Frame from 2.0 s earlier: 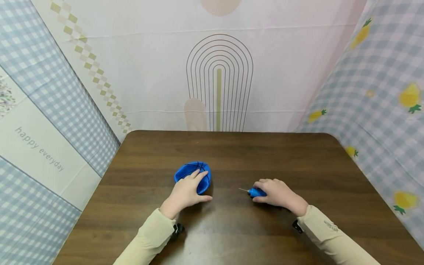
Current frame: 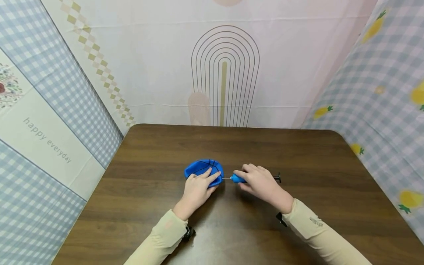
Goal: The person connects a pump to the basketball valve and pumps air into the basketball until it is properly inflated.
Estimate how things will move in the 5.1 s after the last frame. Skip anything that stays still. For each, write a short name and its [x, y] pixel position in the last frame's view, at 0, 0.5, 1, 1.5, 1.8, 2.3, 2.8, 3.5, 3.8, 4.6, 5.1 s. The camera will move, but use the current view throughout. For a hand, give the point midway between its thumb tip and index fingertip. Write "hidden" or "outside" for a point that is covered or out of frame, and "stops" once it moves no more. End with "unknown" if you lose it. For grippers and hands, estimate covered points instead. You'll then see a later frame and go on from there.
blue hand pump with black handle: [250, 178] [250, 177] [250, 175] [248, 172] [248, 172] [249, 177] [245, 179] [240, 179] [237, 179] [235, 183] [237, 185]
right hand: [237, 179] [238, 177] [239, 178] [242, 177] [242, 178] [237, 181] [235, 182] [230, 185] [227, 185] [223, 186] [242, 190]

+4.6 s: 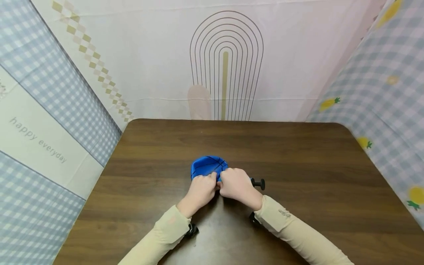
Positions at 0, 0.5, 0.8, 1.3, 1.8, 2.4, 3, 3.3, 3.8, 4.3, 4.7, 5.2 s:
deflated blue basketball: [209, 169] [207, 169] [207, 168] [208, 173] [207, 173] [190, 159] [193, 158] [194, 160] [195, 159] [196, 157] [199, 154] [201, 154]
blue hand pump with black handle: [237, 181] [240, 184] [244, 183] [245, 185] [245, 182] [227, 167] [228, 168] [229, 169] [228, 169] [230, 166] [233, 162] [232, 160]
left hand: [218, 181] [220, 180] [231, 176] [255, 183] [257, 183] [236, 166] [237, 170] [239, 172] [237, 171] [241, 169] [242, 166] [242, 163]
right hand: [225, 184] [245, 188] [254, 188] [253, 188] [259, 181] [276, 177] [272, 181] [251, 175] [254, 177] [269, 177] [251, 167] [277, 169]

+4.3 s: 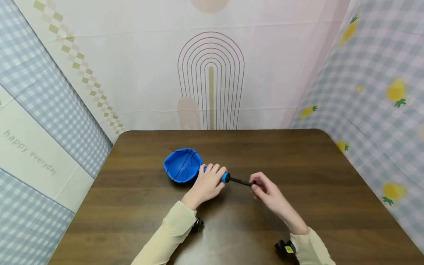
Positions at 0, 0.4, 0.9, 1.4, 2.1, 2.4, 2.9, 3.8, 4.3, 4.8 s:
deflated blue basketball: [183, 166] [186, 163] [188, 162] [190, 163] stops
right hand: [252, 184] [235, 175] [258, 175] [238, 177] [244, 180] [232, 180] [243, 179] [239, 185] [236, 185] [234, 187]

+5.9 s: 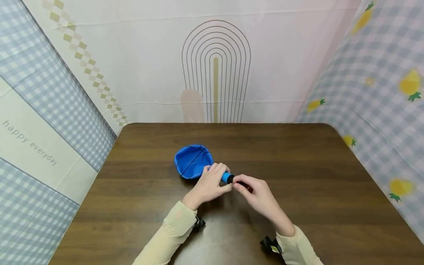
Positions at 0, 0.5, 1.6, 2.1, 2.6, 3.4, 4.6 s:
right hand: [235, 185] [239, 183] [232, 183] [245, 186] [233, 181] [229, 183] [241, 184]

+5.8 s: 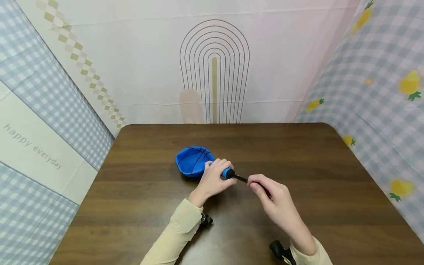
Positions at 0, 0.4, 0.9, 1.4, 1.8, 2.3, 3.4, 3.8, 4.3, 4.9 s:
blue hand pump with black handle: [222, 170] [223, 172] [221, 169] [224, 172] [223, 169] [222, 173] [224, 178] stops
left hand: [237, 175] [238, 176] [236, 174] [238, 178] [237, 173] [236, 178] [236, 184] [234, 185] [234, 186] [236, 188]
right hand: [249, 185] [233, 181] [246, 185] [234, 184] [252, 190] [232, 185] [236, 194] [241, 203] [229, 192] [237, 192]

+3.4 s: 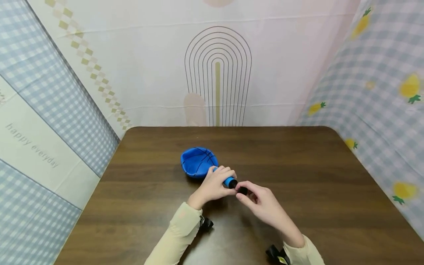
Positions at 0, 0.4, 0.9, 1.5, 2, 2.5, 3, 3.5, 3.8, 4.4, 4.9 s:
right hand: [238, 193] [243, 201] [231, 192] [239, 191] [236, 190] [236, 187] [237, 197] [231, 189] [231, 192] [229, 192] [234, 198]

